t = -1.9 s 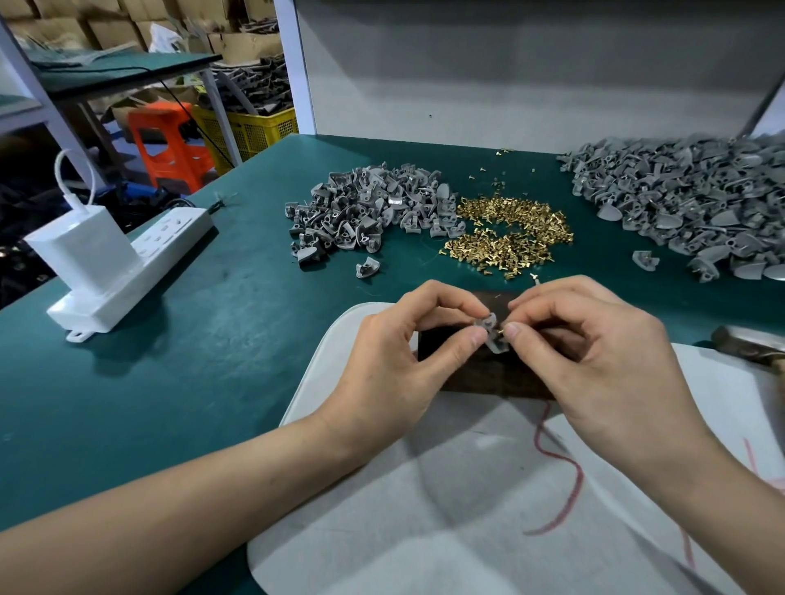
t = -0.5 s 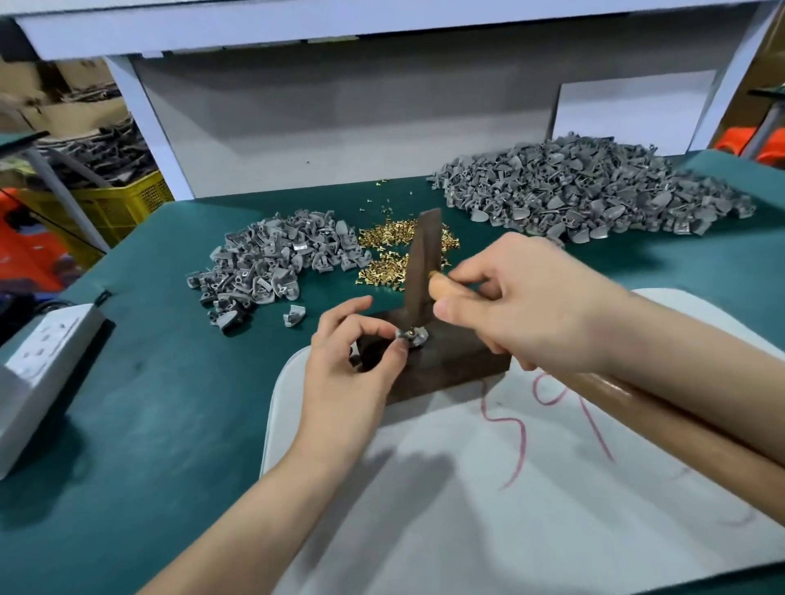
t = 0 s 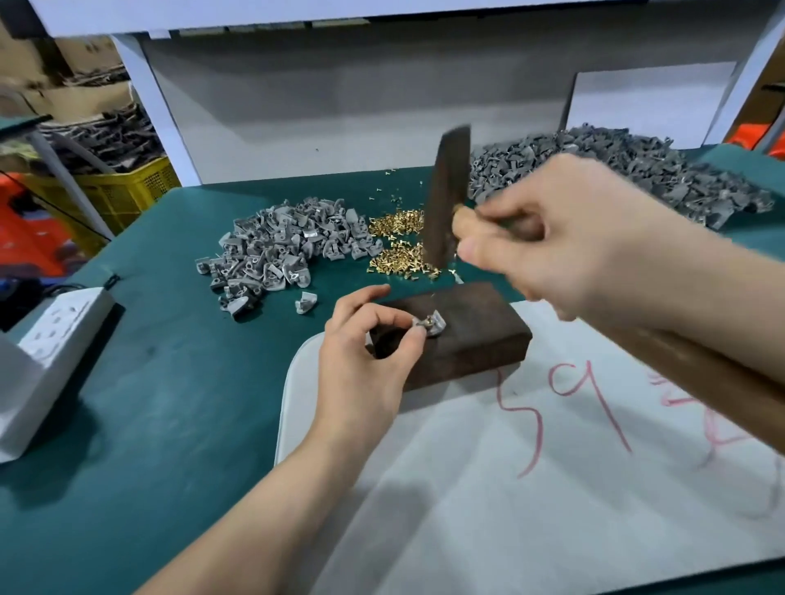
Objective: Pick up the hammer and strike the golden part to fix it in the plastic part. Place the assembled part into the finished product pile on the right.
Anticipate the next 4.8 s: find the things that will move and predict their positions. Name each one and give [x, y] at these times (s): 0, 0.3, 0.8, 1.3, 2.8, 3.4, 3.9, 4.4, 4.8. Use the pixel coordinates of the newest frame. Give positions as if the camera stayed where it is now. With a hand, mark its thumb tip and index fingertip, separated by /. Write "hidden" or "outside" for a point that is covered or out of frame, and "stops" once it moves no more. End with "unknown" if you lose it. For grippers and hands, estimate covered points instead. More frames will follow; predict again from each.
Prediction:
hammer with wooden handle: [446, 206] [437, 206] [432, 269] [436, 273] [471, 261] [446, 268] [448, 255] [563, 274] [548, 280]
small gray plastic part: [430, 324] [431, 324] [430, 327] [430, 324] [413, 318] stops
small golden rivet: [429, 321] [429, 323] [429, 325] [428, 323] hidden hidden hidden [420, 318] [421, 307]
right hand: [451, 235]/[493, 275] [442, 236]/[480, 275] [449, 274]/[486, 307] [450, 278]/[493, 306] [468, 285]/[495, 322] [445, 295]/[489, 328] [448, 284]/[486, 317] [573, 308]/[588, 299] [452, 285]/[446, 274]

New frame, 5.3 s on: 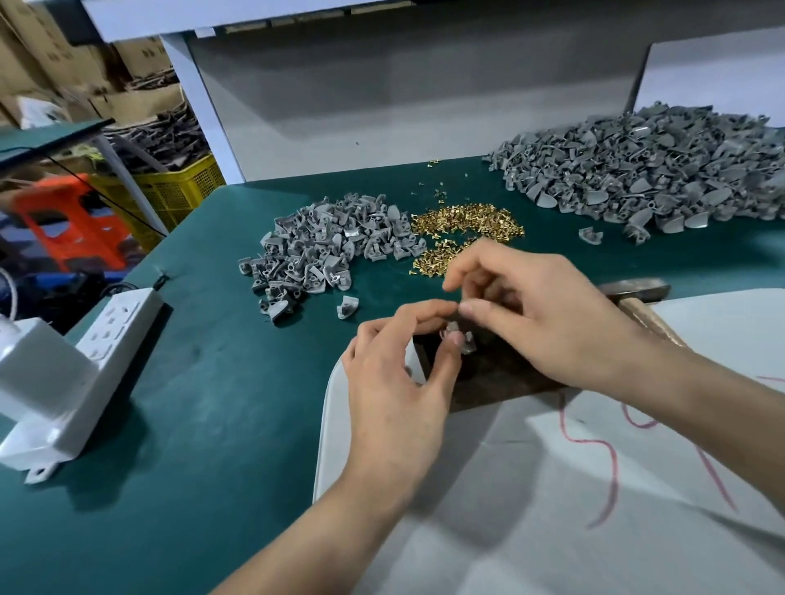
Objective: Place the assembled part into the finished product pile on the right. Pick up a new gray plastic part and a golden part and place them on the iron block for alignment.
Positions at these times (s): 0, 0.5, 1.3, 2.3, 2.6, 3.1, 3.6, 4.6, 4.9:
small gray plastic part: [459, 336] [456, 333] [454, 332] [454, 316] [452, 312] [452, 312] stops
left hand: [464, 330]/[466, 308] [456, 324]/[454, 320] [443, 316]/[458, 315] [458, 325]/[460, 290] [452, 324]/[449, 293] [447, 322]/[443, 294] [457, 325]/[441, 281] [464, 332]/[449, 302] [464, 331]/[449, 304]
right hand: [457, 307]/[447, 294] [444, 306]/[450, 289] [445, 311]/[449, 306] [452, 317]/[461, 319] [455, 310]/[463, 313] [453, 309]/[465, 316] stops

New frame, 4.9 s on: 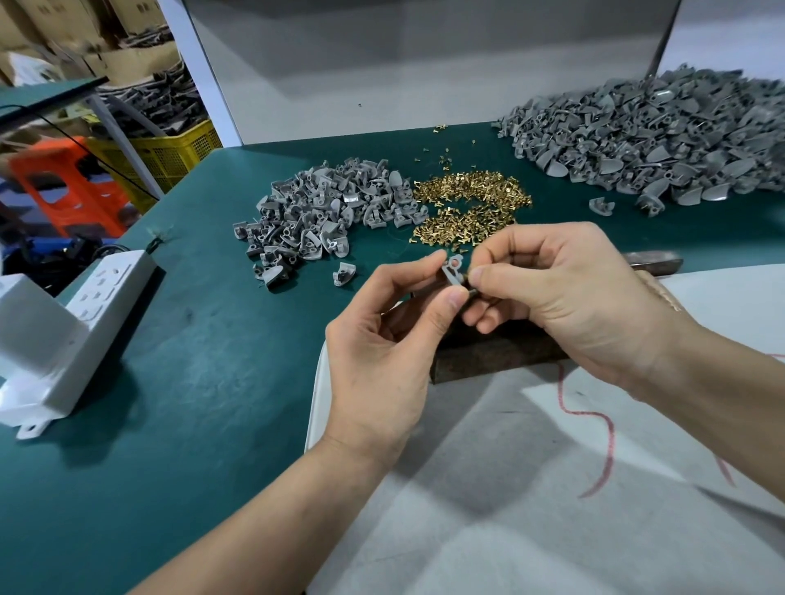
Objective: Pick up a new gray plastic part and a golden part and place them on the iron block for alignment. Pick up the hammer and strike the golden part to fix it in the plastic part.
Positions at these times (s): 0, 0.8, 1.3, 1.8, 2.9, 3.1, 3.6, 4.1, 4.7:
hammer with wooden handle: [648, 263] [648, 263] [648, 263] [648, 263] [648, 263] [639, 270] [655, 186] [530, 208] [527, 248]
small gray plastic part: [454, 270] [457, 270] [458, 273] [455, 274] [456, 296] [477, 312] stops
small golden rivet: [469, 282] [471, 288] [472, 290] [471, 290] [462, 295] [476, 309] stops
left hand: [462, 297]/[448, 267] [464, 297]/[450, 262] [467, 301]/[453, 266] [467, 301]/[450, 269] [465, 308]/[435, 306] [476, 316]/[458, 320] [470, 314]/[468, 314] [462, 317]/[464, 318] [465, 317]/[465, 322]
right hand: [459, 277]/[469, 282] [460, 276]/[471, 282] [459, 278]/[472, 285] [457, 280]/[466, 287] [541, 238]/[557, 244] [630, 339]/[687, 327] [657, 250]/[666, 276] [539, 229]/[566, 287] [544, 261]/[541, 290]

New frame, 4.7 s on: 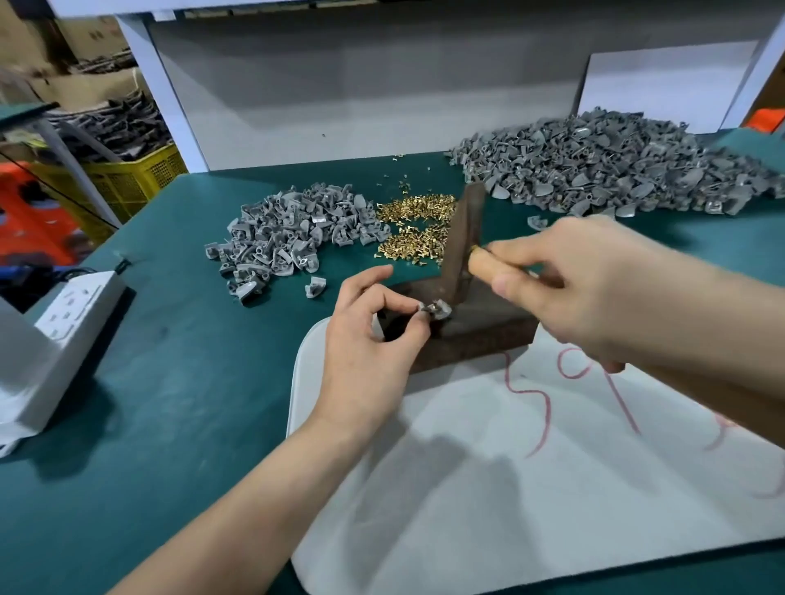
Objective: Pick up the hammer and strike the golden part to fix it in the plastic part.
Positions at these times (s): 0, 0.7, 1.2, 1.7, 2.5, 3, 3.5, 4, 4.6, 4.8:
hammer with wooden handle: [462, 248] [449, 198] [429, 218] [520, 168] [548, 236] [545, 238] [541, 241] [465, 230] [436, 246] [446, 206]
small gray plastic part: [437, 310] [436, 305] [436, 306] [434, 308] [423, 305] [415, 303] stops
small golden rivet: [434, 308] [432, 304] [432, 304] [429, 301] [417, 297] [418, 295] hidden hidden hidden [428, 303]
left hand: [424, 316]/[424, 319] [425, 315]/[425, 318] [423, 314]/[424, 318] [421, 311]/[425, 319] [410, 303]/[407, 316] [408, 297]/[412, 299] [425, 299]/[428, 293] [433, 311]/[426, 297] [435, 309]/[420, 304] [436, 305]/[420, 305]
right hand: [479, 261]/[482, 287] [477, 212]/[471, 252] [449, 234]/[454, 266] [529, 182]/[521, 215] [567, 255]/[531, 262] [561, 263]/[527, 270] [553, 269]/[533, 276] [495, 275]/[486, 277] [473, 286]/[475, 295] [481, 255]/[470, 261]

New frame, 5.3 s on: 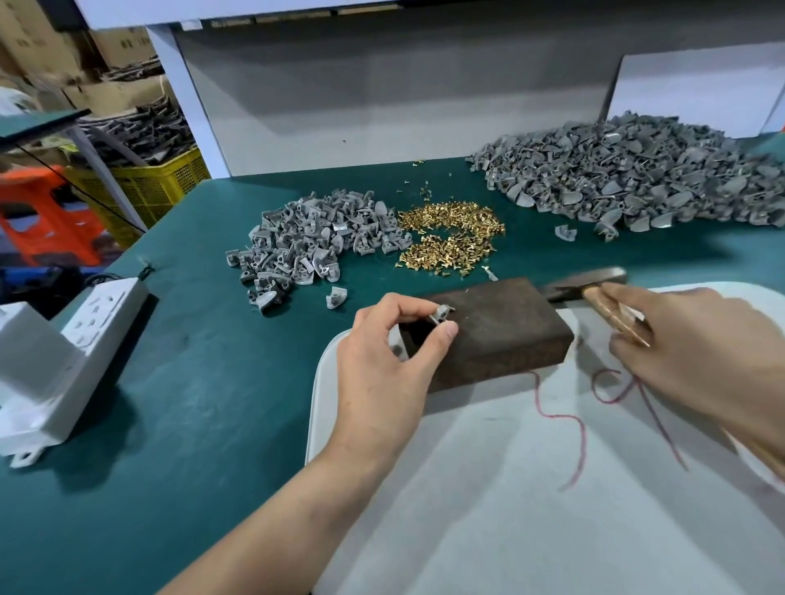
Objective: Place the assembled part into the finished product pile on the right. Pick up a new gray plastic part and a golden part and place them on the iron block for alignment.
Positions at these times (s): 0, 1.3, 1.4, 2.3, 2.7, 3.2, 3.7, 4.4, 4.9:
small gray plastic part: [440, 314] [424, 313] [422, 314] [421, 291] [425, 298] [424, 290] [431, 288] stops
small golden rivet: [450, 310] [440, 306] [439, 307] [435, 299] [434, 302] [438, 298] [440, 298] stops
left hand: [453, 321]/[446, 315] [439, 310]/[447, 297] [437, 309]/[445, 301] [432, 306]/[416, 279] [433, 306]/[431, 288] [431, 308]/[416, 288] [436, 308]/[426, 273] [436, 309]/[428, 279] [438, 310]/[430, 280]
right hand: [609, 337]/[601, 294] [441, 317]/[451, 283] [439, 315]/[444, 288] [434, 307]/[436, 311] [436, 308]/[439, 312] [437, 304]/[441, 308] [439, 302]/[443, 307] stops

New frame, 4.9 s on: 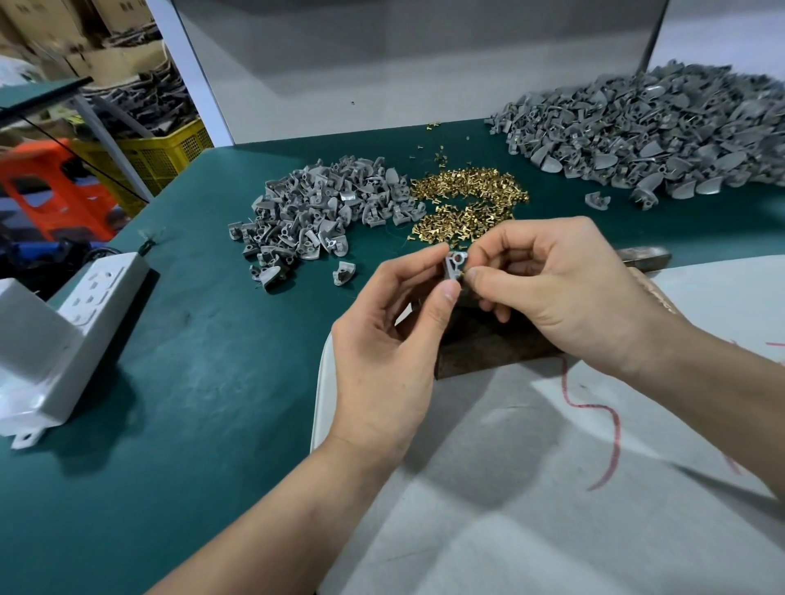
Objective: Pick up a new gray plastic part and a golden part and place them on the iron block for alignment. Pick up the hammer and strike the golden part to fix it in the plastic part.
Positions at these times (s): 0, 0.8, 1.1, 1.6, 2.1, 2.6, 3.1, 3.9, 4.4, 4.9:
hammer with wooden handle: [640, 259] [640, 259] [640, 259] [640, 259] [640, 259] [640, 259] [640, 259] [640, 259] [648, 211] [517, 210]
small gray plastic part: [455, 265] [460, 270] [462, 271] [449, 268] [447, 269] [447, 269] [450, 282] [467, 285] [476, 303] [476, 303]
small golden rivet: [464, 275] [468, 277] [468, 280] [464, 277] [463, 275] [461, 272] [459, 278] [467, 281] [473, 296] [475, 300]
left hand: [456, 288]/[448, 254] [465, 293]/[457, 271] [467, 294]/[460, 277] [459, 290]/[442, 276] [460, 289]/[440, 272] [461, 290]/[437, 270] [468, 296]/[447, 268] [457, 296]/[458, 293] [461, 305]/[463, 308] [464, 306]/[463, 311]
right hand: [461, 278]/[464, 284] [462, 285]/[466, 289] [463, 287]/[465, 291] [466, 268]/[464, 280] [463, 268]/[462, 279] [463, 270]/[460, 280] [459, 269]/[459, 271] [519, 230]/[533, 237] [651, 234]/[690, 267] [519, 217]/[535, 278]

